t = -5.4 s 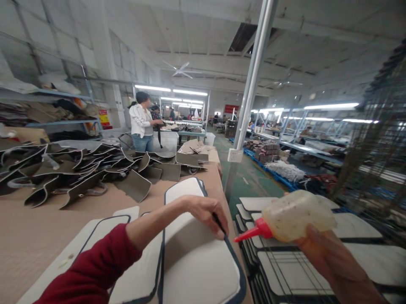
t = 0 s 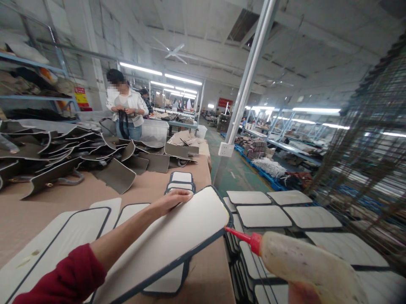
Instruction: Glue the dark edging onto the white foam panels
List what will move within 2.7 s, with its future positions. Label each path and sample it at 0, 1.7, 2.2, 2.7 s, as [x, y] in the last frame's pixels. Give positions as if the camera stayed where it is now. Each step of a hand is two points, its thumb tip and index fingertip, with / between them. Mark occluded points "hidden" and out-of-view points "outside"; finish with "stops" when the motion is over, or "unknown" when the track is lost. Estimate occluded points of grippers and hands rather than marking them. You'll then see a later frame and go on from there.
glue bottle with red nozzle: [303, 265] [272, 258] [282, 250] [294, 239]
white foam panel with dark edging: [168, 245] [173, 252] [180, 243] [176, 235]
left hand: [197, 200]/[190, 202] [199, 193]/[190, 198] [198, 184]/[192, 190] [196, 179]/[185, 184]
right hand: [309, 259]/[314, 243] [261, 266]/[271, 251] unknown

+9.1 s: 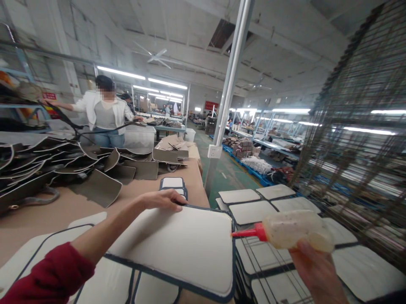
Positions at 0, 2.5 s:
glue bottle with red nozzle: [293, 231] [299, 267]
right hand: [298, 234]/[296, 215] [287, 266]/[299, 258]

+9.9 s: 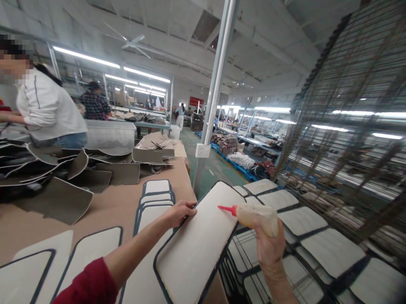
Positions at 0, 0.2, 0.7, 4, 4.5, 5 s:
glue bottle with red nozzle: [255, 217] [228, 266] outside hidden hidden hidden
white foam panel with dark edging: [198, 243] [210, 238] [252, 267] hidden hidden hidden
white foam panel with dark edging: [146, 266] [146, 266] [146, 266] [146, 266] [146, 266] [141, 242]
left hand: [201, 216]/[205, 209] [207, 217]/[211, 211] [246, 239]/[245, 230] [162, 261]/[157, 247] [149, 221]/[147, 208] [150, 243]/[147, 234]
right hand: [254, 220]/[266, 213] [238, 267]/[248, 246] outside/[372, 295] unknown

